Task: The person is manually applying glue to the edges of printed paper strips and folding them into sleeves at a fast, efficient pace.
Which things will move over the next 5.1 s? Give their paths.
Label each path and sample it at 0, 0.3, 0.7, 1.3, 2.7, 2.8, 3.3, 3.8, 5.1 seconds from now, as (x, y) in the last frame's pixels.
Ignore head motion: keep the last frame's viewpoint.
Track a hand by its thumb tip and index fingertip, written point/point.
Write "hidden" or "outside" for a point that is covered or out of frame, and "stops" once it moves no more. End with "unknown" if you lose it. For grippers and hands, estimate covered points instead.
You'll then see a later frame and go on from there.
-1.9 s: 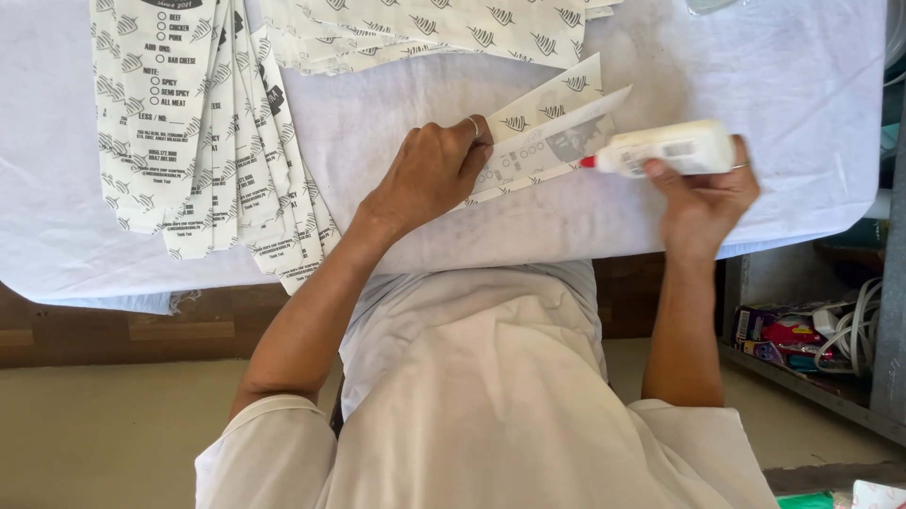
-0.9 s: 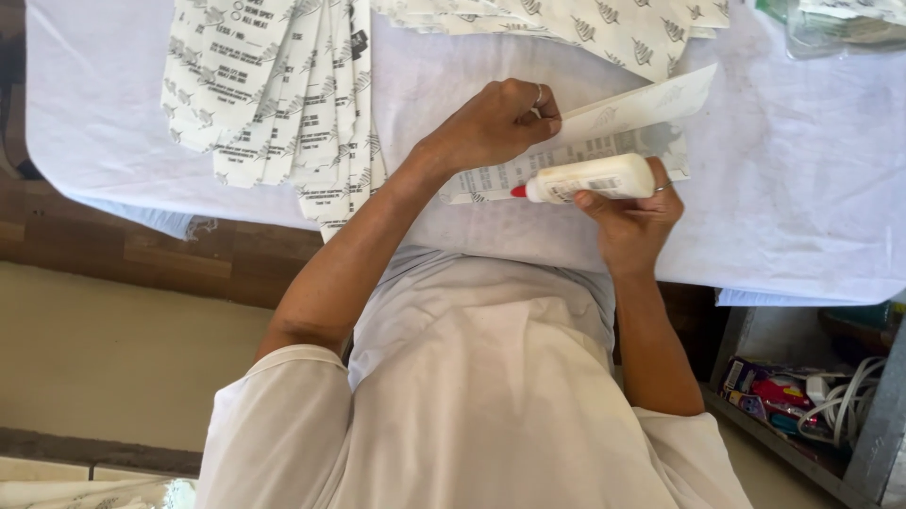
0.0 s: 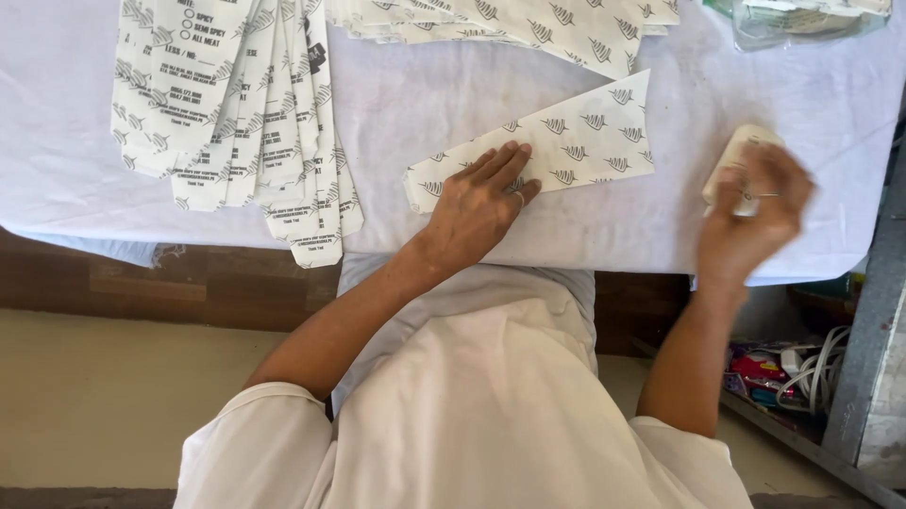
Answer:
white glue bottle with red tip: (739, 170) (748, 176) (748, 176) (748, 176) (748, 176) (748, 176) (748, 176) (748, 176) (700, 177)
printed paper sleeve: (545, 153) (549, 147) (549, 149) (539, 153) (247, 52) (216, 37) (179, 57) (204, 31) (204, 31)
printed paper sleeve: hidden hidden hidden hidden (524, 41) (540, 71) (563, 162) (564, 152) (570, 145)
left hand: (528, 188)/(538, 182) (525, 204)/(541, 187) (454, 241)/(464, 209) (514, 187)/(510, 133) (184, 64)/(177, 55) (160, 51)/(147, 39) (184, 48)/outside unknown
right hand: (724, 168)/(738, 151) (576, 205)/(585, 172) (610, 203)/(623, 169) (551, 163)/(572, 98) (570, 73)/(541, 62) (583, 107)/(552, 96) (568, 208)/(567, 178) (661, 187)/(665, 158) (686, 184)/(723, 174)

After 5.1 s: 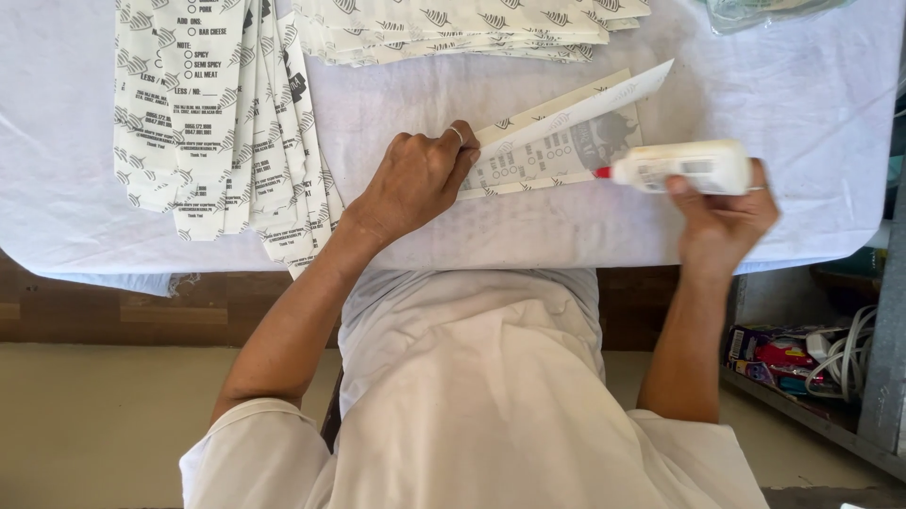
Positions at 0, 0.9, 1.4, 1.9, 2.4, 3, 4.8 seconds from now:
white glue bottle with red tip: (682, 168) (530, 183) (729, 140) (731, 158) stops
printed paper sleeve: (545, 148) (528, 143) (528, 147) (533, 148) (534, 150) (526, 145) (169, 80)
left hand: (468, 148)/(461, 157) (462, 134)/(460, 149) (476, 175)/(485, 179) (493, 193)/(497, 192) (484, 214)/(497, 193) (552, 215)/(536, 135) (312, 33)/(316, 20)
right hand: (669, 177)/(707, 163) (527, 194)/(551, 170) (734, 137)/(747, 131) (612, 173)/(612, 170) (542, 155)/(537, 111) (564, 169)/(599, 76) (741, 171)/(791, 152)

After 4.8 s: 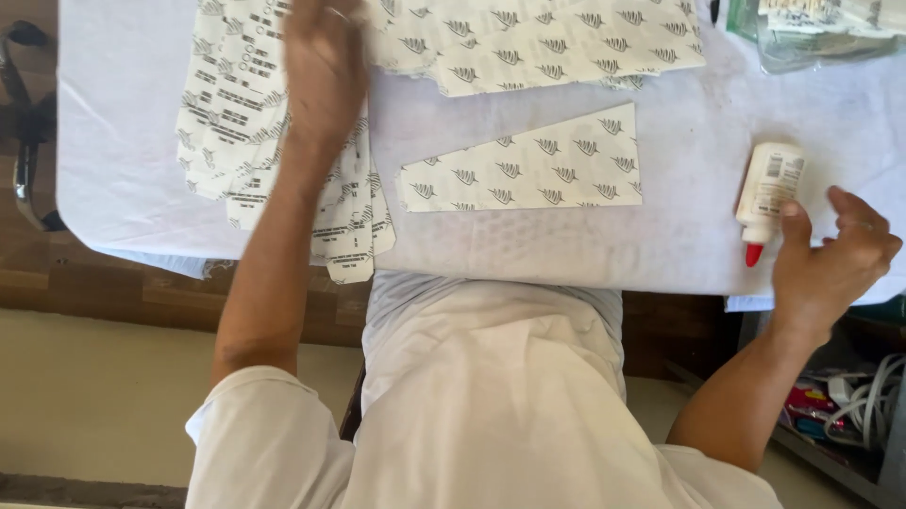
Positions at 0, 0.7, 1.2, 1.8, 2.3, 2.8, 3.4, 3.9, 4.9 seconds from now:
white glue bottle with red tip: (770, 192) (739, 187) (678, 191) (736, 190) (555, 196) (567, 186) (721, 184) stops
printed paper sleeve: (535, 167) (545, 166) (551, 170) (557, 167) (545, 163) (546, 157) (537, 168) (540, 166) (265, 96)
printed paper sleeve: (569, 49) (569, 49) (569, 49) (569, 49) (569, 49) (569, 49) (569, 49) (569, 49) (534, 187)
left hand: (379, 40)/(384, 28) (521, 192)/(521, 185) (517, 154)/(511, 155) (521, 141)/(506, 155) (522, 139)/(499, 154) (513, 170)/(512, 178) (505, 231)/(529, 203) (458, 225)/(428, 235) (229, 74)/(234, 53)
right hand: (778, 203)/(830, 188) (736, 194)/(769, 175) (654, 205)/(701, 188) (716, 193)/(762, 200) (544, 206)/(578, 189) (567, 191)/(597, 181) (522, 252)/(546, 179) (621, 213)/(652, 178) (551, 208)/(533, 188)

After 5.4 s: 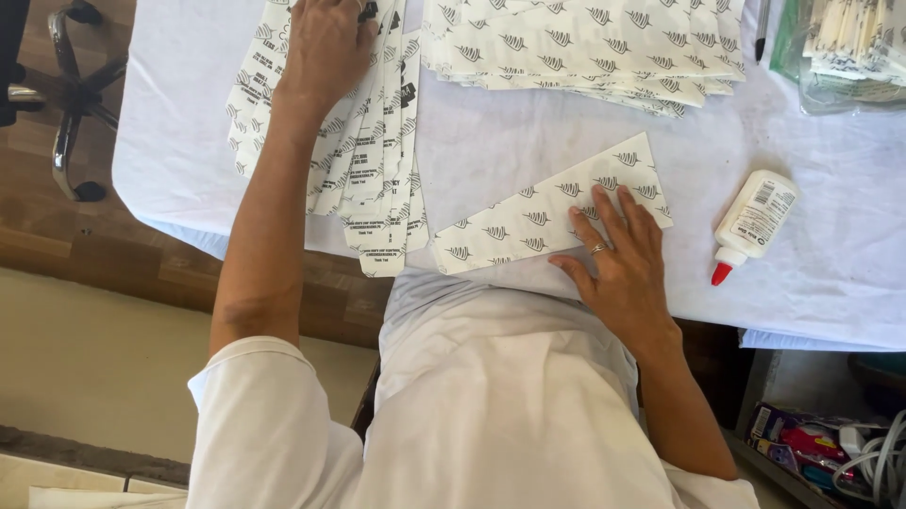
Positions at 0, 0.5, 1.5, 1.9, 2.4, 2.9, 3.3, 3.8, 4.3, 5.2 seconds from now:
white glue bottle with red tip: (755, 219) (754, 216) (740, 238) (785, 240) (720, 234) (553, 219) (720, 211) (787, 237) stops
printed paper sleeve: (304, 92) (317, 66) stops
printed paper sleeve: (559, 212) (562, 211) (600, 193) (603, 194) (596, 191) (589, 183) (590, 191) (600, 194) (611, 191) (497, 133)
right hand: (553, 254)/(574, 213) (767, 207)/(794, 196) (719, 245)/(770, 239) (763, 240)/(811, 252) (706, 238)/(748, 235) (542, 228)/(576, 222) (714, 212)/(741, 196) (608, 240)/(628, 201) (656, 260)/(697, 217) (626, 93)/(616, 44)

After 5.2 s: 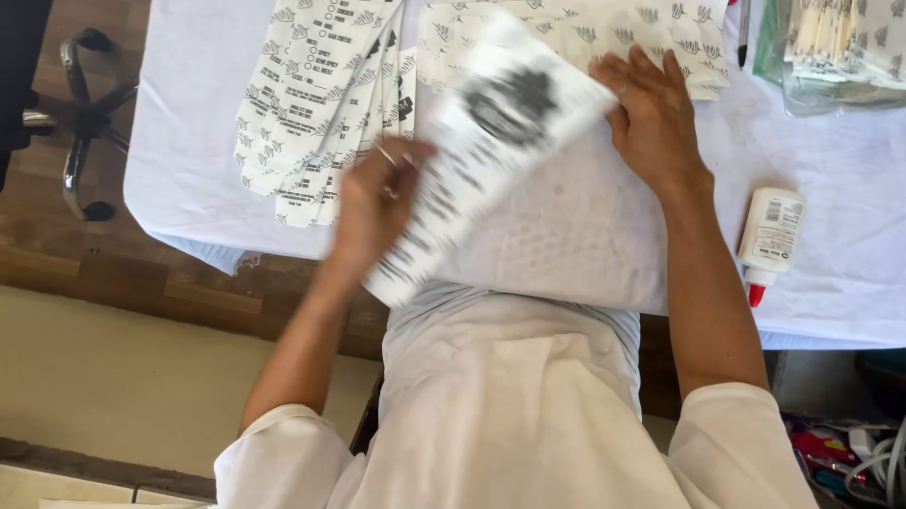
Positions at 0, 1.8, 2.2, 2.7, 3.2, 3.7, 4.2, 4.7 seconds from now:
white glue bottle with red tip: (770, 238) (770, 238) (770, 238) (765, 243) (817, 254) (659, 244) (756, 257) (611, 241)
printed paper sleeve: (481, 148) (380, 82) stops
printed paper sleeve: (580, 59) (574, 212) (574, 219) (576, 212) (577, 215) (579, 213) (582, 216) (568, 207)
right hand: (609, 107)/(598, 62) (582, 261)/(588, 229) (586, 264)/(599, 231) (773, 249)/(833, 235) (806, 266)/(834, 236) (644, 253)/(680, 243) (750, 261)/(784, 265) (601, 249)/(632, 239)

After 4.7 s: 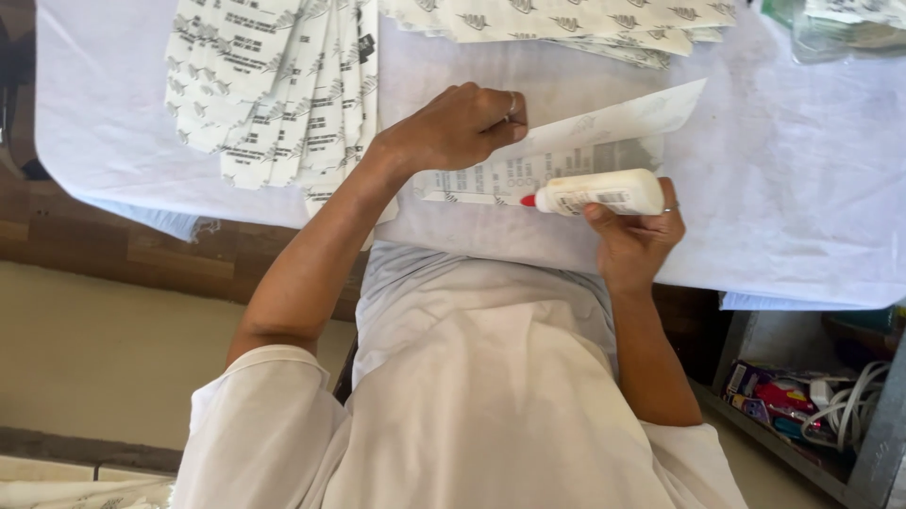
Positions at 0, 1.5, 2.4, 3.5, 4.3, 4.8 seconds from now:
white glue bottle with red tip: (600, 194) (771, 180) stops
left hand: (518, 127)/(509, 140) (519, 196)/(517, 200) (514, 215)/(526, 202) (556, 170)/(535, 119) (542, 245)/(540, 179) (543, 264)/(540, 180)
right hand: (589, 203)/(623, 192) (624, 202)/(619, 201) (599, 218)/(603, 202) (615, 211)/(631, 106) (619, 210)/(651, 104) (597, 194)/(641, 110)

